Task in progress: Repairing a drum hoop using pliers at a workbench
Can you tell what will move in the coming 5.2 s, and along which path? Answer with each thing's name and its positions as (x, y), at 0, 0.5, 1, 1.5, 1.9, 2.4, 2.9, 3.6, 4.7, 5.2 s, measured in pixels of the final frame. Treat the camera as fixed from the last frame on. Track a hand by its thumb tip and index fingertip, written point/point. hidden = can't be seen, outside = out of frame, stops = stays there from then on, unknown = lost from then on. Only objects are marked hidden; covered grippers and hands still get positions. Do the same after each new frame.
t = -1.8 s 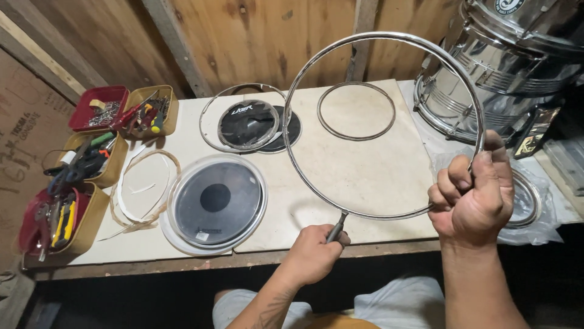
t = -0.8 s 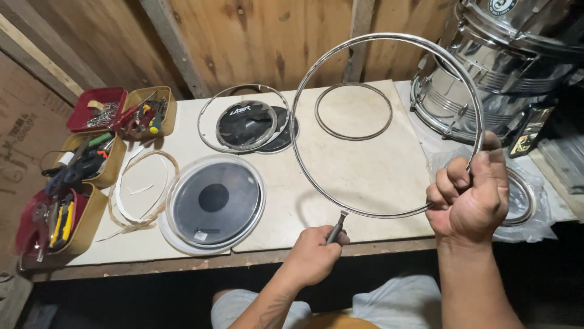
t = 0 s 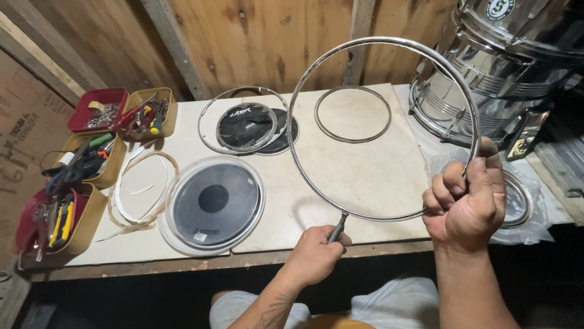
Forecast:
large chrome drum hoop: (383, 129) (388, 127) (385, 129) (386, 129) (380, 128) (379, 124) (372, 118) (370, 116) (373, 121) (378, 127)
dark metal pliers: (337, 231) (318, 226) (322, 229) (321, 228) (326, 227) (323, 228) (321, 225) (322, 226) (329, 233) (329, 237)
left hand: (336, 247)/(347, 246) (316, 238)/(320, 245) (320, 244)/(333, 239) (319, 243)/(328, 243) (323, 243)/(336, 240) (320, 243)/(334, 239) (318, 241)/(330, 241) (321, 242)/(333, 240) (329, 249)/(342, 247) (327, 254)/(340, 251)
right hand: (477, 159)/(480, 145) (492, 147)/(495, 135) (485, 149)/(487, 137) (483, 143)/(484, 134) (475, 147)/(478, 134) (478, 143)/(479, 130) (472, 137)/(475, 128) (469, 143)/(473, 132) (478, 156)/(481, 144) (483, 168)/(487, 157)

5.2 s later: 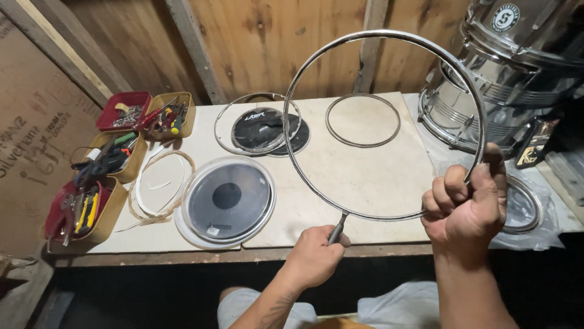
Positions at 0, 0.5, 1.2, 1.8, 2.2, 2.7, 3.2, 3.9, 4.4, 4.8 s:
large chrome drum hoop: (385, 125) (388, 128) (368, 135) (368, 133) (373, 140) (379, 141) (385, 139) stops
dark metal pliers: (337, 232) (334, 236) (308, 237) (308, 240) (319, 241) (325, 239) (327, 239) (332, 238) (338, 239) (339, 237)
left hand: (335, 247)/(347, 246) (333, 252)/(341, 254) (306, 253)/(316, 250) (307, 254)/(316, 253) (318, 256)/(329, 253) (325, 252)/(334, 254) (327, 254)/(337, 251) (331, 252)/(339, 254) (337, 254)/(348, 251) (339, 252)/(345, 258)
right hand: (484, 163)/(487, 153) (485, 169)/(490, 160) (464, 164)/(466, 152) (464, 161)/(466, 150) (467, 169)/(469, 155) (467, 175)/(471, 160) (475, 172)/(479, 158) (479, 167)/(479, 158) (478, 172)/(483, 158) (472, 176)/(476, 162)

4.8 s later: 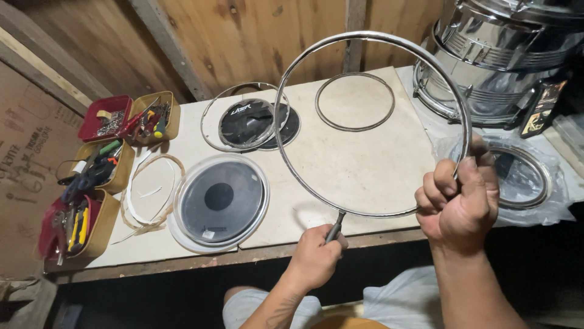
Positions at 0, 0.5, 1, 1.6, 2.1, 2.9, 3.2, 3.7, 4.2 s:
large chrome drum hoop: (372, 124) (373, 121) (367, 118) (367, 116) (356, 119) (353, 124) (363, 121) (355, 123) (355, 125)
dark metal pliers: (334, 231) (331, 231) (318, 227) (322, 227) (318, 226) (317, 229) (317, 230) (320, 230) (322, 234)
left hand: (334, 247)/(341, 252) (331, 246)/(339, 249) (317, 243)/(327, 239) (320, 245)/(332, 237) (318, 243)/(331, 236) (319, 243)/(322, 249) (318, 245)/(326, 246) (319, 248)/(332, 244) (322, 249)/(335, 246)
right hand: (469, 158)/(472, 144) (470, 149)/(471, 139) (473, 145)/(474, 134) (469, 146)/(467, 136) (460, 146)/(458, 135) (455, 153)/(454, 141) (464, 141)/(465, 136) (452, 146)/(453, 135) (457, 153)/(454, 143)

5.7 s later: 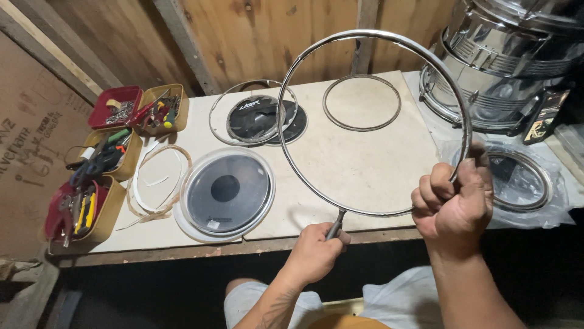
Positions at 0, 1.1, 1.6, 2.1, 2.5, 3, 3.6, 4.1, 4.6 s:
dark metal pliers: (335, 228) (324, 219) (327, 222) (330, 222) (330, 225) (329, 225) (326, 225) (323, 227) (334, 228)
left hand: (339, 242)/(345, 246) (322, 235)/(333, 235) (327, 237)/(337, 237) (331, 233)/(326, 242) (329, 238)/(334, 244) (329, 241)/(340, 239) (324, 239)/(337, 238) (324, 242)/(335, 241) (336, 242)/(330, 250)
right hand: (468, 162)/(470, 148) (480, 141)/(479, 129) (472, 139)/(471, 127) (473, 144)/(473, 132) (481, 141)/(481, 133) (467, 145)/(466, 133) (460, 142)/(463, 132) (466, 141)/(465, 134) (479, 150)/(480, 140)

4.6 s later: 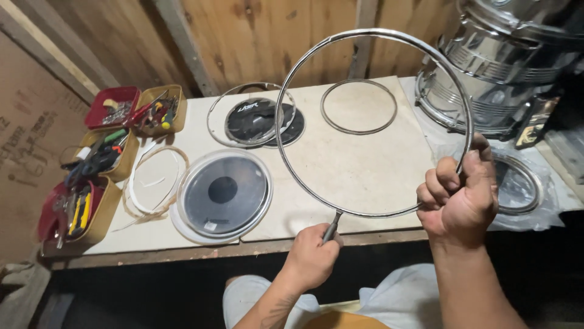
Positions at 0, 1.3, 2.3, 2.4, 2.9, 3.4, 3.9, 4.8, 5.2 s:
left hand: (333, 243)/(327, 251) (336, 247)/(334, 255) (322, 243)/(333, 242) (325, 241)/(333, 243) (321, 242)/(330, 244) (331, 243)/(342, 242) (331, 240)/(343, 240) (334, 240)/(345, 238) (336, 236)/(342, 241)
right hand: (473, 153)/(474, 144) (478, 161)/(479, 161) (459, 151)/(459, 139) (460, 151)/(462, 140) (459, 147)/(461, 141) (460, 150)/(460, 140) (465, 150)/(468, 139) stops

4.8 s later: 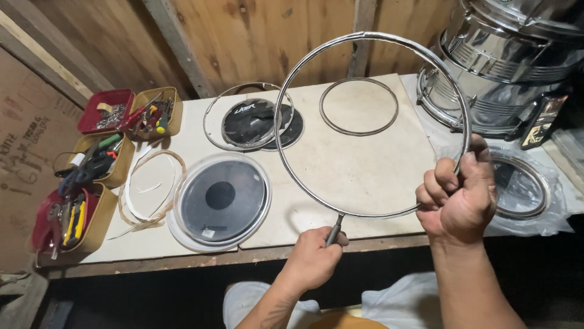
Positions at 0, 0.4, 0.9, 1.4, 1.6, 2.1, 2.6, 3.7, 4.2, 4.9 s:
large chrome drum hoop: (372, 124) (378, 124) (380, 121) (381, 114) (373, 115) (367, 118) (361, 120) (373, 126) (373, 123) (366, 123)
dark metal pliers: (334, 232) (336, 231) (340, 230) (340, 225) (334, 222) (321, 219) (320, 224) (332, 235) stops
left hand: (334, 250)/(345, 246) (336, 246)/(342, 250) (340, 246)/(353, 242) (340, 241)/(349, 240) (336, 236)/(342, 239) (321, 234)/(331, 230) (323, 234)/(327, 238) (331, 252)/(344, 246) (332, 249)/(340, 250) (331, 251)/(339, 252)
right hand: (469, 154)/(471, 144) (473, 154)/(475, 144) (477, 156)/(478, 148) (479, 149)/(481, 140) (462, 146)/(465, 140) (461, 137)/(461, 131) (456, 141)/(457, 133) (476, 154)/(475, 148) (473, 149)/(474, 147) (466, 151)/(467, 149)

